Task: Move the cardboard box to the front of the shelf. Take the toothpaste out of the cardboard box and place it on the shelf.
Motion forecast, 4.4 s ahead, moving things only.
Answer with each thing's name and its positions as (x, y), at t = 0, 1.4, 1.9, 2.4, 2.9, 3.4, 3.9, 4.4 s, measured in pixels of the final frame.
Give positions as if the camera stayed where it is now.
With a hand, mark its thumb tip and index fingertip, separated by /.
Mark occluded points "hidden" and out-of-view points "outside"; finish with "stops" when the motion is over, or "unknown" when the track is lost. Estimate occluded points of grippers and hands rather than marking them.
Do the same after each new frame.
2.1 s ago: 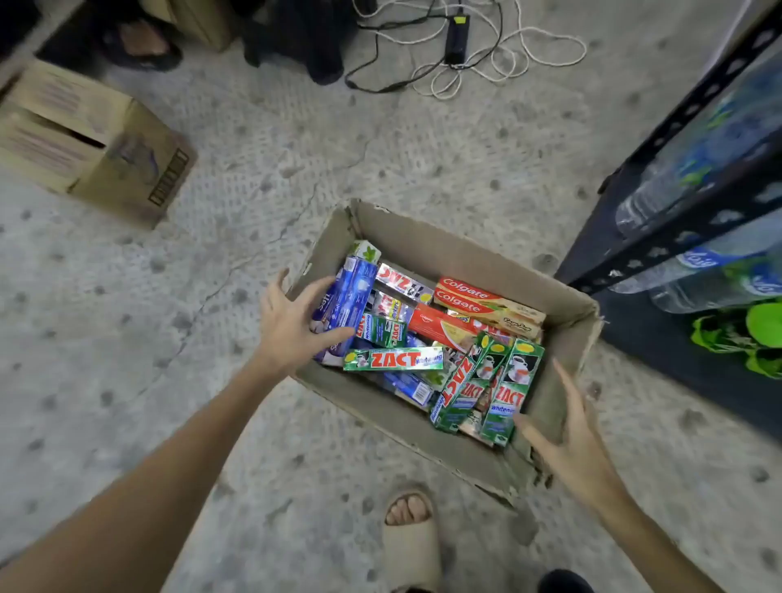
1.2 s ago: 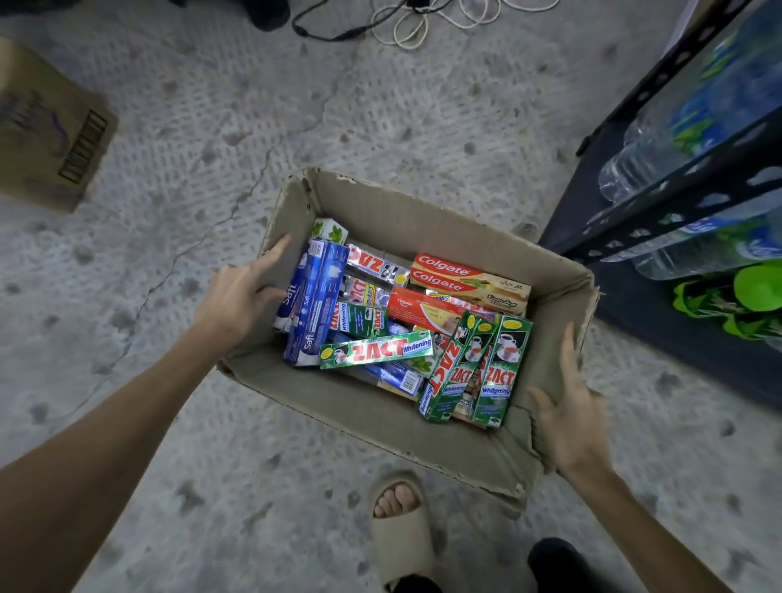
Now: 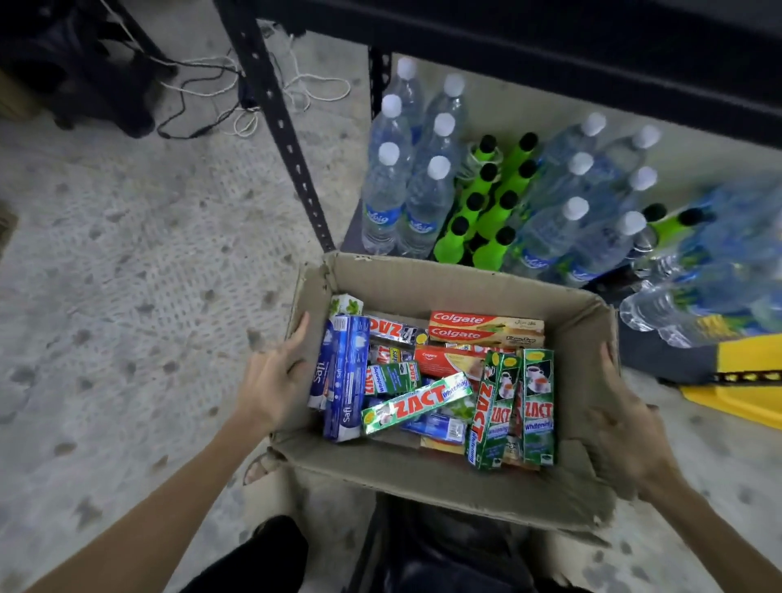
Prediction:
open cardboard box: (446, 391) (538, 433) (530, 445) (559, 429) stops
green Zact toothpaste box: (417, 403) (417, 403) (417, 403) (417, 403) (452, 397) (543, 361) outside outside
green Zact toothpaste box: (392, 378) (392, 378) (392, 378) (392, 378) (448, 370) (466, 337) (655, 168) outside
left hand: (299, 361)/(303, 311) (399, 366)/(395, 319) (413, 383)/(396, 316) (439, 375)/(435, 344) (460, 390)/(467, 359) (474, 325)/(481, 309) (656, 159)/(636, 97) outside
right hand: (594, 421)/(606, 346) (593, 427)/(623, 381) (563, 429)/(600, 378) (548, 402)/(582, 371) (482, 407)/(482, 378) (564, 383)/(573, 353) outside outside

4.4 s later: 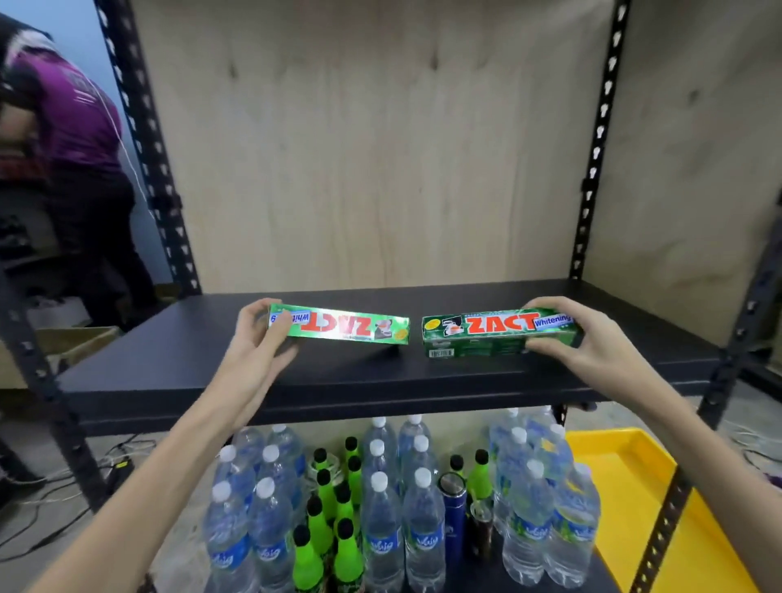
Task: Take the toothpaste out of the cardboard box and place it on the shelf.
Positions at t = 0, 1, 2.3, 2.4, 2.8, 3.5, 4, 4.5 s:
green Zact toothpaste box: (501, 331) (512, 292) (508, 278) stops
green Zact toothpaste box: (340, 325) (399, 291) (414, 285) (417, 284) (422, 277) stops
left hand: (288, 317)/(285, 307) (377, 296)/(371, 271) (408, 301)/(378, 270) (415, 303)/(384, 271) (438, 335)/(413, 304) outside outside outside
right hand: (530, 347)/(526, 312) (531, 296)/(535, 275) (521, 287)/(543, 260) (516, 292)/(538, 264) (483, 346)/(500, 310) outside outside outside

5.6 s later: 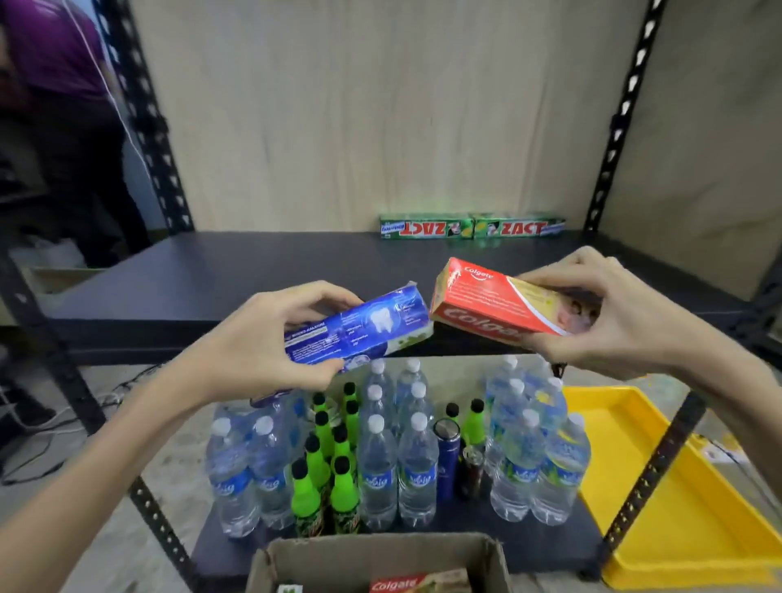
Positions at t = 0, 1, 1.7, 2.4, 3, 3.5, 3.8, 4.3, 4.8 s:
blue Safi toothpaste box: (348, 339) (416, 242) (418, 236) stops
red Colgate toothpaste box: (513, 308) (515, 238) (515, 235) (525, 231) stops
blue Safi toothpaste box: outside outside outside outside outside outside outside outside (386, 433)
blue Safi toothpaste box: outside outside outside outside outside outside outside outside (453, 402)
left hand: (333, 371)/(360, 314) (435, 244)/(430, 226) (441, 241)/(422, 218) (457, 353)/(440, 312) outside outside outside outside (349, 449)/(357, 407)
right hand: (528, 354)/(505, 290) (519, 245)/(508, 221) (509, 243)/(514, 210) (487, 360)/(493, 326) outside outside outside outside/(425, 574) (507, 428)/(495, 382)

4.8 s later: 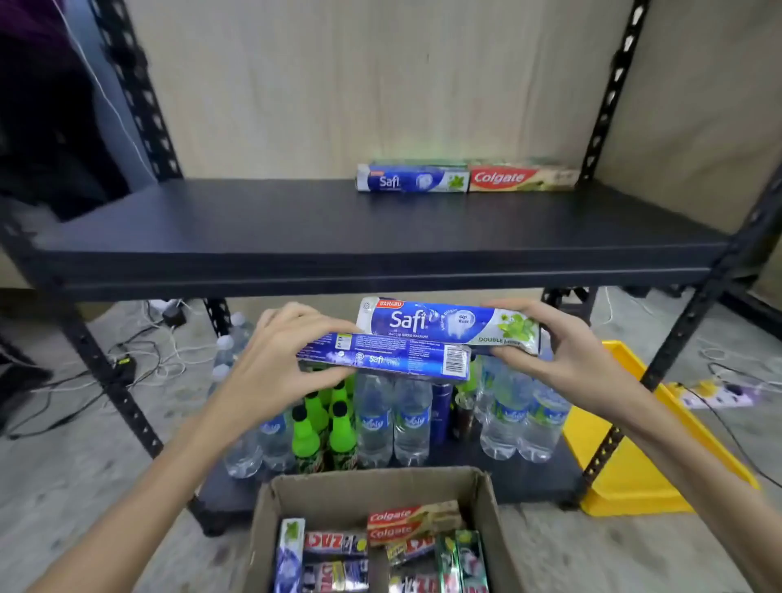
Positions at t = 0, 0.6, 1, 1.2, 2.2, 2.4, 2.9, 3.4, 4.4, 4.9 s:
blue Safi toothpaste box: (384, 356) (399, 213) (411, 213) (415, 208) (424, 196) (422, 195) (419, 189) stops
blue Safi toothpaste box: (448, 325) (537, 197) (534, 193) (540, 191) (529, 191) (535, 187) (539, 175) stops
green Zact toothpaste box: (448, 565) hidden hidden hidden hidden hidden hidden hidden (419, 576) (376, 535)
green Zact toothpaste box: (472, 562) hidden hidden hidden hidden hidden hidden hidden (467, 574) (443, 536)
left hand: (349, 372)/(355, 334) (378, 195)/(384, 193) (396, 190)/(400, 182) (408, 210)/(407, 185) (428, 191)/(416, 169) (433, 187)/(407, 155) (459, 248)/(439, 199) (372, 543)/(361, 512) outside/(412, 581) (379, 563)/(369, 525)
right hand: (499, 350)/(488, 308) (574, 215)/(565, 189) (569, 198)/(561, 173) (575, 196)/(565, 172) (569, 192)/(563, 166) (569, 188)/(581, 154) (488, 244)/(509, 201) (418, 538)/(436, 498) outside/(486, 558) (448, 585)/(453, 535)

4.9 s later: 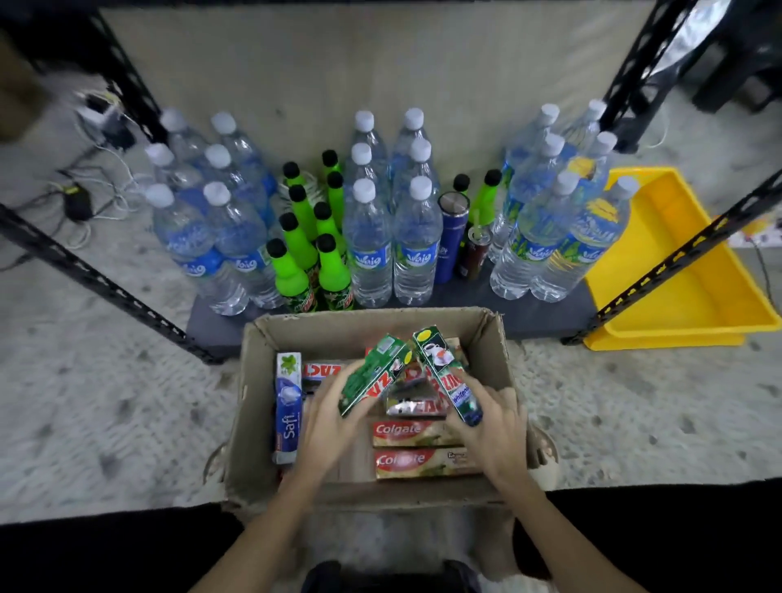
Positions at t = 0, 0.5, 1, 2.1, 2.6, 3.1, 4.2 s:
green Zact toothpaste box: (373, 375) (311, 171) outside outside outside stops
green Zact toothpaste box: (447, 375) (551, 196) outside outside stops
blue Safi toothpaste box: (288, 407) (288, 407) (288, 407) (288, 407) (288, 407) (288, 407) (316, 388)
left hand: (377, 399)/(365, 364) (296, 203)/(301, 136) outside outside outside (343, 338)/(322, 305) (317, 421)/(299, 373)
right hand: (448, 415)/(457, 373) (566, 250)/(584, 174) outside outside outside (383, 339)/(391, 294) (437, 416)/(433, 392)

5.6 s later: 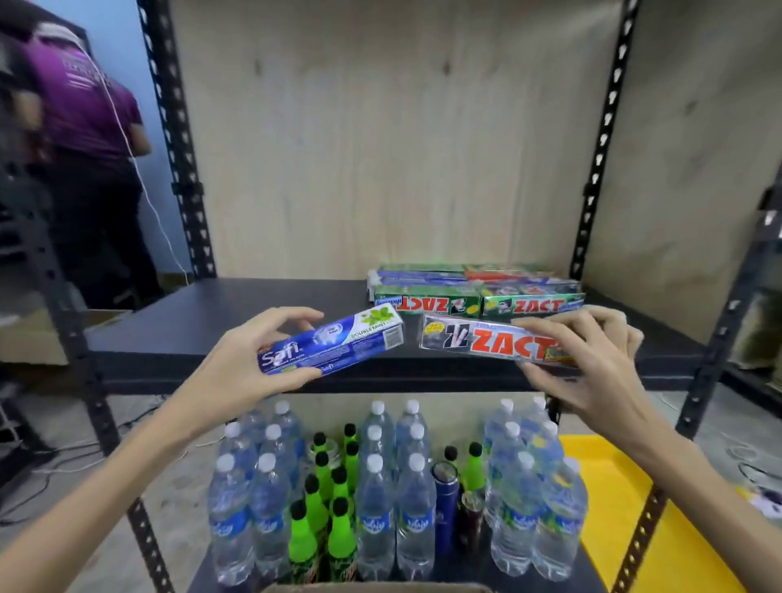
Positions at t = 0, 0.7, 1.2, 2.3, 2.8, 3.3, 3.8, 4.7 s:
blue Safi toothpaste box: (331, 341) (375, 300) (419, 256) (433, 248) (419, 265) hidden hidden hidden
silver Zact toothpaste box: (495, 340) (500, 310) (504, 260) (503, 247) (500, 268) hidden hidden hidden
left hand: (318, 378)/(321, 325) (364, 318)/(364, 290) (409, 263)/(408, 249) (424, 249)/(425, 242) (436, 364)/(437, 341) outside/(350, 590) outside outside
right hand: (525, 363)/(523, 319) (516, 322)/(508, 294) (520, 270)/(512, 252) (492, 266)/(499, 249) (455, 386)/(467, 349) outside outside outside

